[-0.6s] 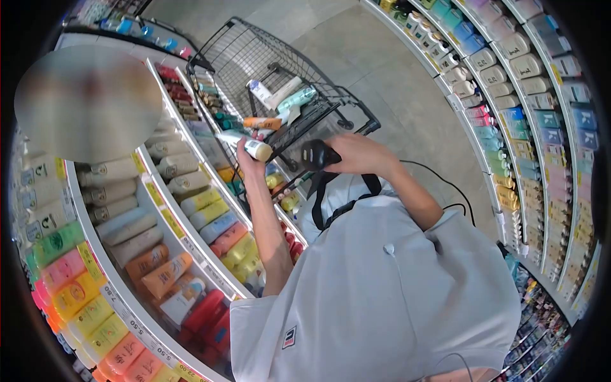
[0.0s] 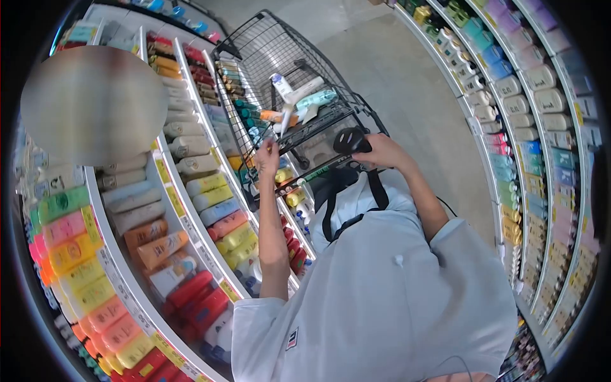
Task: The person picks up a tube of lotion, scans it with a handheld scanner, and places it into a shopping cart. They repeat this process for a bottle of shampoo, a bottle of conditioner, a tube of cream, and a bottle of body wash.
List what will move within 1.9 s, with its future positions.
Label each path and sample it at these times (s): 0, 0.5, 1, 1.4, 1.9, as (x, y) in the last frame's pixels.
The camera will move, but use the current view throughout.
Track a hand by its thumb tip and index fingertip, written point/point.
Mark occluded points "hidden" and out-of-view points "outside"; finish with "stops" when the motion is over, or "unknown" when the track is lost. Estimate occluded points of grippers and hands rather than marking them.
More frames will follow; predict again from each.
white tube with pale yellow cap: (285, 119) (258, 144) stops
black handheld barcode scanner: (351, 142) (357, 145) (354, 162) (338, 149) (332, 157)
black wire shopping cart: (289, 103) (281, 109) (277, 129) (268, 151) (269, 151)
left hand: (274, 143)/(271, 138) (289, 171)/(283, 163) (292, 190)/(287, 182) (290, 202)/(281, 196) (197, 243)/(184, 255)
right hand: (356, 158)/(362, 152) (360, 156)/(366, 155) (358, 173)/(366, 171) (343, 160)/(351, 155) (336, 167)/(343, 161)

